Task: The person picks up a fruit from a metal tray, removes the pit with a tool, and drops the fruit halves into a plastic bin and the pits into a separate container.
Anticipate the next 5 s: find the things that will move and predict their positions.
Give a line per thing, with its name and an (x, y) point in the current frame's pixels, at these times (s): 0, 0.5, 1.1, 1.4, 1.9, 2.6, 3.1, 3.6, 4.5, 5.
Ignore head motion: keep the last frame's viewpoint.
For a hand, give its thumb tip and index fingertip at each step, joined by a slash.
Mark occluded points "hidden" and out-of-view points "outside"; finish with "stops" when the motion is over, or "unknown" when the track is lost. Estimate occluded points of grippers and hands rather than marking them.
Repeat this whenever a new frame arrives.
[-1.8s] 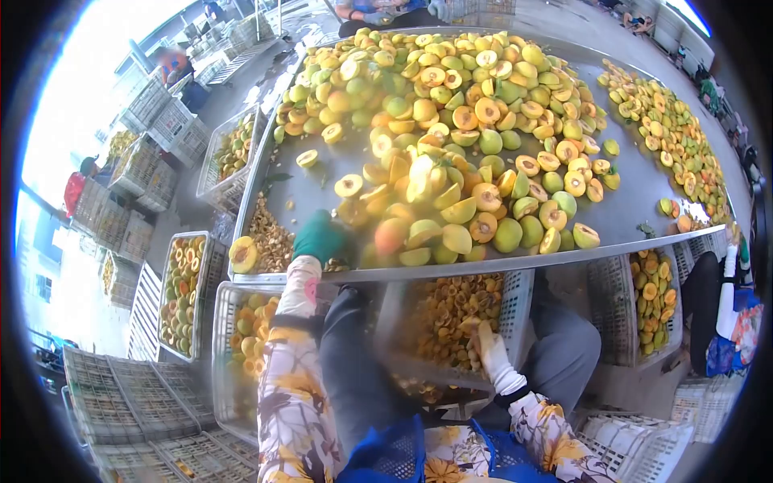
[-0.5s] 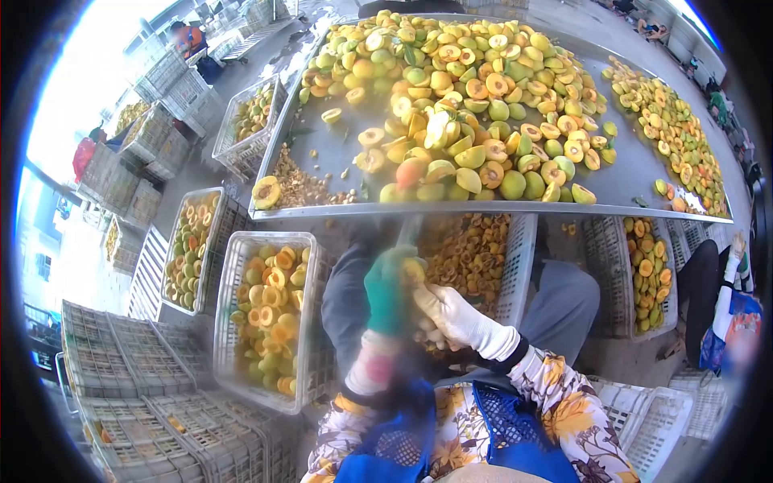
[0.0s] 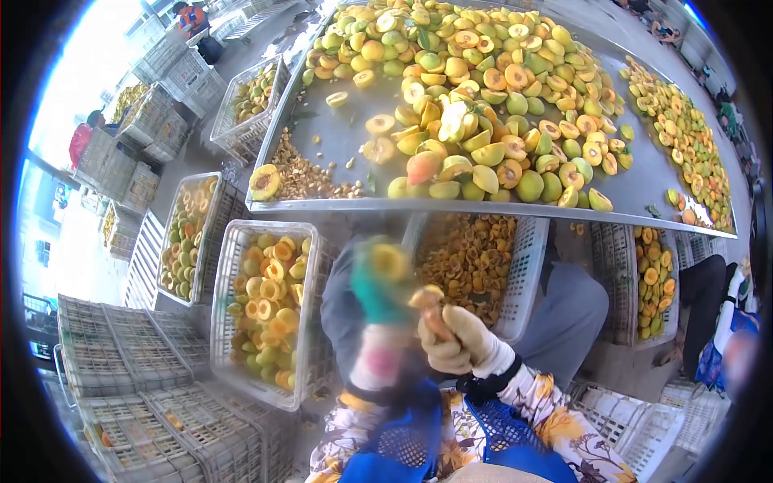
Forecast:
pitting tool with wooden handle: (434, 318) (466, 287) (475, 265) (456, 305) (449, 311) (440, 313) (469, 292) (476, 285) (441, 298) (431, 321)
yellow peach half: (379, 150) (379, 150) (408, 250) (432, 281) (439, 291) (429, 272) hidden hidden hidden hidden
yellow peach half: (380, 123) (380, 123) (380, 123) (380, 123) (380, 123) (380, 123) (380, 123) (377, 146) (430, 273) (431, 285)
left hand: (363, 246)/(383, 243) (369, 149)/(352, 141) (403, 240)/(414, 232) (399, 263)/(431, 255) (426, 278)/(432, 268) (405, 263)/(411, 254) (334, 199)/(327, 190) (382, 149)/(369, 135) (411, 265)/(416, 249) (414, 266)/(428, 260)
right hand: (448, 301)/(423, 333) (463, 289)/(472, 293) (474, 277)/(467, 283) (453, 314)/(463, 316) (447, 317)/(455, 322) (450, 298)/(432, 329) (467, 287)/(473, 301) (473, 286)/(481, 284) (432, 305)/(443, 305) (434, 297)/(428, 331)

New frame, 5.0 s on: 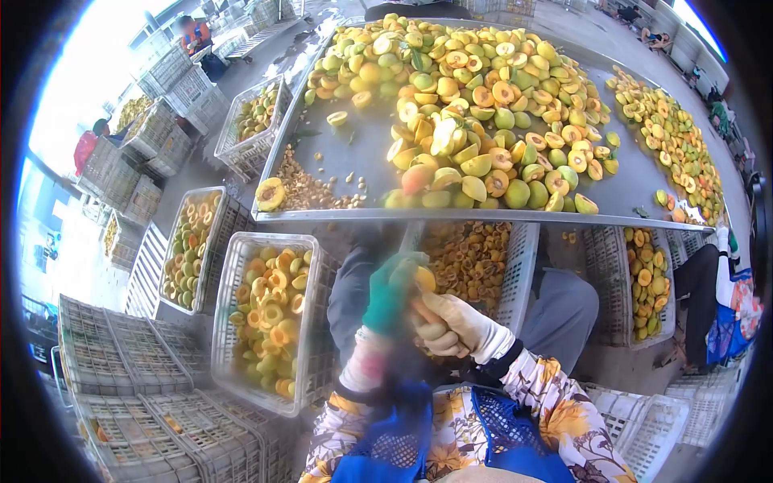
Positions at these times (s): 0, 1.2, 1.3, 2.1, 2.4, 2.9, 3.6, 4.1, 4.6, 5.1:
pitting tool with wooden handle: (424, 310) (462, 268) (439, 275) (430, 293) (428, 301) (449, 295) (470, 292) (430, 275) (421, 291) (417, 296)
red-blushed peach half: (418, 179) (393, 234) (405, 253) (419, 277) (426, 279) (349, 264) hidden hidden hidden hidden
orange-yellow peach half: hidden (423, 164) (423, 164) (423, 164) (423, 164) (423, 164) (418, 156) (408, 259) (411, 276) (345, 268)
peach pit: hidden (395, 234) (406, 254) hidden hidden (450, 271) hidden hidden hidden hidden
peach pit: hidden hidden hidden hidden hidden hidden hidden (410, 263) (420, 272) (430, 281)
left hand: (408, 262)/(420, 258) (361, 201)/(396, 207) (373, 222)/(407, 226) (413, 264)/(414, 257) (421, 261)/(430, 264) (328, 249)/(339, 242) (418, 165)/(413, 150) (377, 242)/(400, 236) (394, 266)/(401, 259) (327, 256)/(344, 256)
right hand: (426, 288)/(422, 320) (461, 280)/(461, 283) (443, 286)/(446, 283) (428, 298)/(436, 299) (423, 293)/(430, 319) (449, 291)/(441, 312) (468, 297)/(476, 297) (426, 287)/(438, 285) (418, 301)/(426, 304) (421, 297)/(417, 314)

